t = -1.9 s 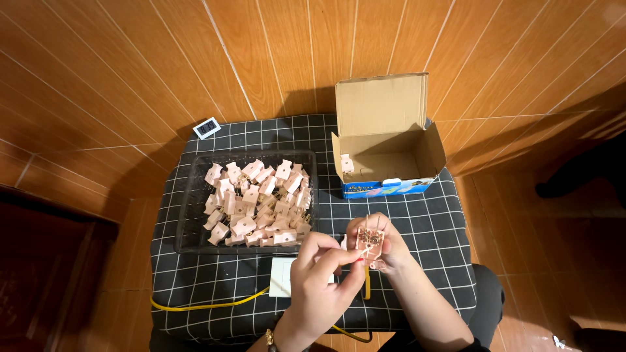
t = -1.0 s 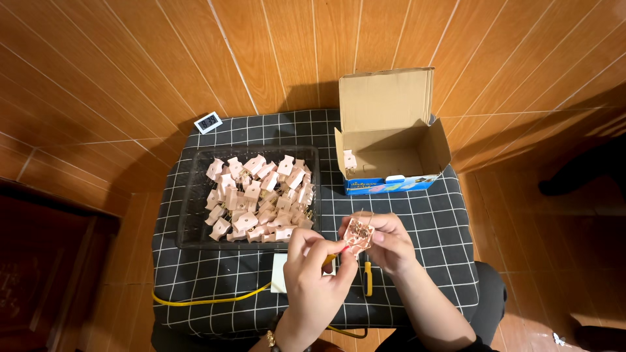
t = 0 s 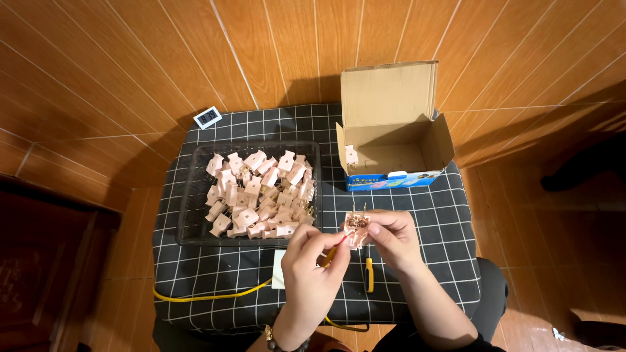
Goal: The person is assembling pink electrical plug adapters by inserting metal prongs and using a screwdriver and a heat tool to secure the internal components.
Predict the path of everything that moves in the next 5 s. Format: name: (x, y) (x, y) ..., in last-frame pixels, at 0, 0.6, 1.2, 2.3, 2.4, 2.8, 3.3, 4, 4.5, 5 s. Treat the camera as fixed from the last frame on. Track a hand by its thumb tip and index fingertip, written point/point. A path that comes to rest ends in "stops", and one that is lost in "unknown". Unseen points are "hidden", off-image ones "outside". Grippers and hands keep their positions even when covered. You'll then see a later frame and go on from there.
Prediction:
pink plug body with metal prongs: (356, 228) (355, 223) (357, 212) (354, 216) (353, 215) (351, 216) (352, 223) (354, 222) (354, 221) (348, 230)
yellow power cable: (330, 257) (334, 308) (352, 302) (354, 286) (353, 286) (354, 287) (352, 285) (353, 286) (363, 286) (355, 289)
left hand: (343, 239)/(344, 235) (345, 241)/(347, 230) (358, 234)/(348, 229) (350, 233)/(348, 223) (352, 232)/(349, 222) (349, 228)/(349, 226) (344, 232)/(341, 237) (338, 237)/(337, 237) (355, 263)/(349, 253) (339, 236)/(338, 235)
right hand: (369, 227)/(355, 215) (365, 219)/(355, 212) (366, 214)/(361, 203) (358, 220)/(355, 206) (357, 221)/(354, 207) (353, 225)/(352, 209) (354, 229)/(351, 215) (358, 223)/(354, 212) (358, 219)/(350, 215) (350, 235)/(342, 224)

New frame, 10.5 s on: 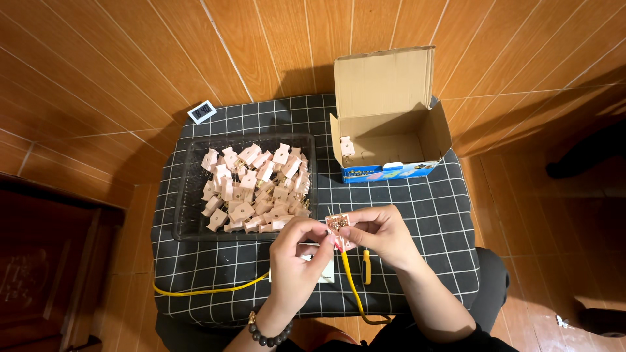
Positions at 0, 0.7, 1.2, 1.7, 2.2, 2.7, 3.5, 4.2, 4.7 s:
left hand: (331, 236)/(327, 235) (334, 234)/(329, 219) (334, 231)/(332, 217) (320, 226)/(328, 228) (330, 227)/(338, 219) (331, 230)/(331, 224) (331, 227)/(332, 222) (334, 229)/(341, 212) (334, 227)/(342, 221)

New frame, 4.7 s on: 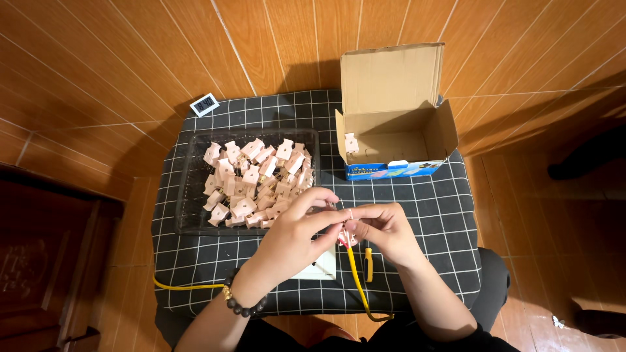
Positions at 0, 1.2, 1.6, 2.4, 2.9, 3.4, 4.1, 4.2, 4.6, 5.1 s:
pink plug body with metal prongs: (346, 228) (347, 223) (348, 222) (350, 218) stops
left hand: (339, 224)/(346, 218) (334, 220)/(346, 214) (339, 219)/(350, 213) (341, 218)/(344, 215) (344, 217)/(345, 214) (344, 218)/(345, 217) (345, 219)/(352, 216) (343, 218)/(351, 215) (339, 215)/(348, 213) (346, 211)/(343, 212)
right hand: (345, 225)/(339, 213) (347, 223)/(340, 211) (347, 223)/(341, 209) (351, 224)/(344, 210) (350, 223)/(344, 208) (352, 223)/(347, 210) (354, 225)/(349, 210) (355, 224)/(351, 209) (352, 223)/(348, 210) (357, 220)/(348, 209)

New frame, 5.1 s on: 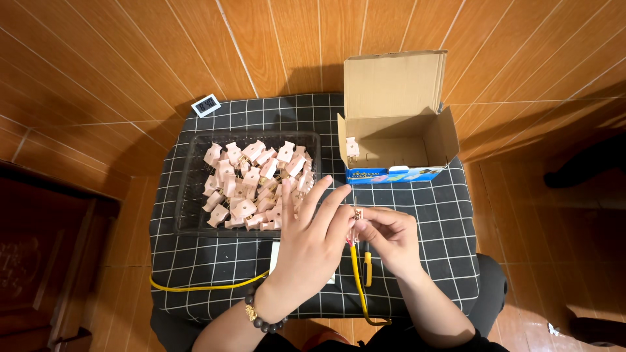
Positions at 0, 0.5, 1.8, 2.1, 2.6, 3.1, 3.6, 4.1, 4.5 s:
pink plug body with metal prongs: (356, 221) (357, 225) (371, 197) (370, 197) (371, 197) (369, 199) (364, 199) (361, 202) (360, 202)
pink plug cover: hidden hidden hidden (356, 228) (352, 224) (341, 221) (366, 230) (345, 209) (348, 205)
yellow power cable: (358, 281) (360, 280) (370, 269) (371, 270) (371, 270) (369, 271) (369, 279) (366, 272) (365, 272)
left hand: (349, 215)/(347, 216) (351, 218)/(354, 212) (349, 233)/(354, 227) (351, 229)/(351, 232) (350, 232)/(346, 231) (354, 234)/(349, 212) (372, 239)/(362, 209) (355, 223)/(345, 198) (361, 215)/(340, 195)
right hand: (359, 224)/(350, 213) (362, 213)/(352, 211) (380, 187)/(369, 187) (379, 187)/(370, 187) (381, 186)/(370, 186) (379, 190)/(371, 189) (376, 192)/(367, 196) (371, 193)/(363, 191) (369, 195)/(361, 193)

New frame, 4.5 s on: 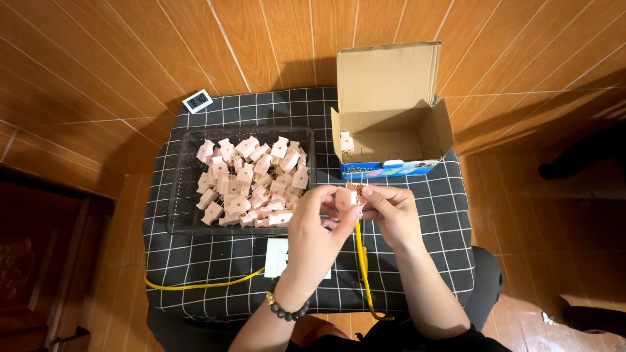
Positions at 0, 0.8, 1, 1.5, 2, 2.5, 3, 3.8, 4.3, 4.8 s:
pink plug body with metal prongs: (357, 197) (358, 192) (359, 198) (358, 204) (357, 198) (355, 201) (400, 180) (391, 179) (375, 185) (368, 188)
pink plug cover: (345, 199) (352, 196) (355, 200) (357, 207) (356, 199) (354, 202) (399, 181) (390, 180) (374, 186) (367, 189)
yellow power cable: (363, 266) (362, 268) (363, 270) (361, 270) (363, 267) (357, 268) (386, 255) (383, 254) (375, 258) (371, 258)
left hand: (358, 209)/(337, 190) (363, 208)/(347, 193) (362, 211)/(349, 200) (356, 215)/(357, 189) (353, 211)/(350, 198) (352, 215)/(344, 185) (362, 211)/(366, 209) (365, 211)/(364, 207) (373, 195)/(372, 193) (373, 189)/(359, 179)
right hand: (366, 189)/(359, 187) (368, 195)/(358, 194) (354, 212)/(356, 193) (358, 214)/(355, 201) (362, 187)/(358, 186) (360, 192)/(357, 184) (407, 171)/(401, 166) (397, 172)/(391, 166) (376, 181)/(374, 172) (371, 184)/(367, 174)

